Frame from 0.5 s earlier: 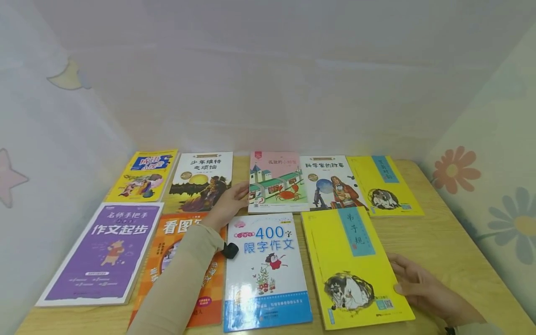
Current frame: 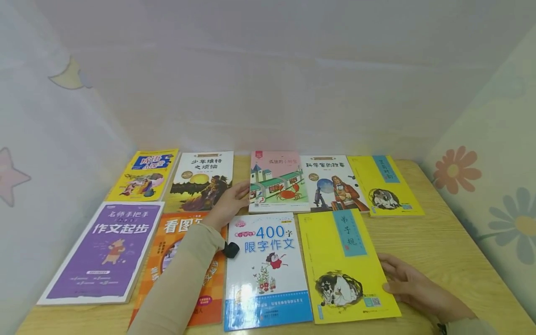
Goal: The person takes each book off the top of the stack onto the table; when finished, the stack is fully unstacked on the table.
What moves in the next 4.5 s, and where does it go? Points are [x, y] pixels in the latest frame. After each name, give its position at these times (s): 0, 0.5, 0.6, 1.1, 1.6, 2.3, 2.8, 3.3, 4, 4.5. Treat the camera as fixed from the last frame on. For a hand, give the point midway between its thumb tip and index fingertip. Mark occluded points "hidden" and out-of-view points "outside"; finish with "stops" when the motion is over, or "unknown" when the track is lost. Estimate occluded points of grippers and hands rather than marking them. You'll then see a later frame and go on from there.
right hand: [369, 268] [362, 264] [364, 261] [330, 208] [304, 195] [304, 192] [294, 192] [302, 184] [302, 190] [304, 190]

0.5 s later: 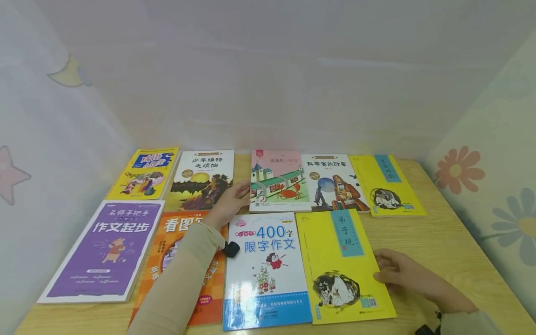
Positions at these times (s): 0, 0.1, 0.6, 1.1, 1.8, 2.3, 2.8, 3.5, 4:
right hand: [363, 265] [365, 261] [331, 208] [305, 194] [305, 191] [295, 191] [303, 184] [302, 189] [305, 189]

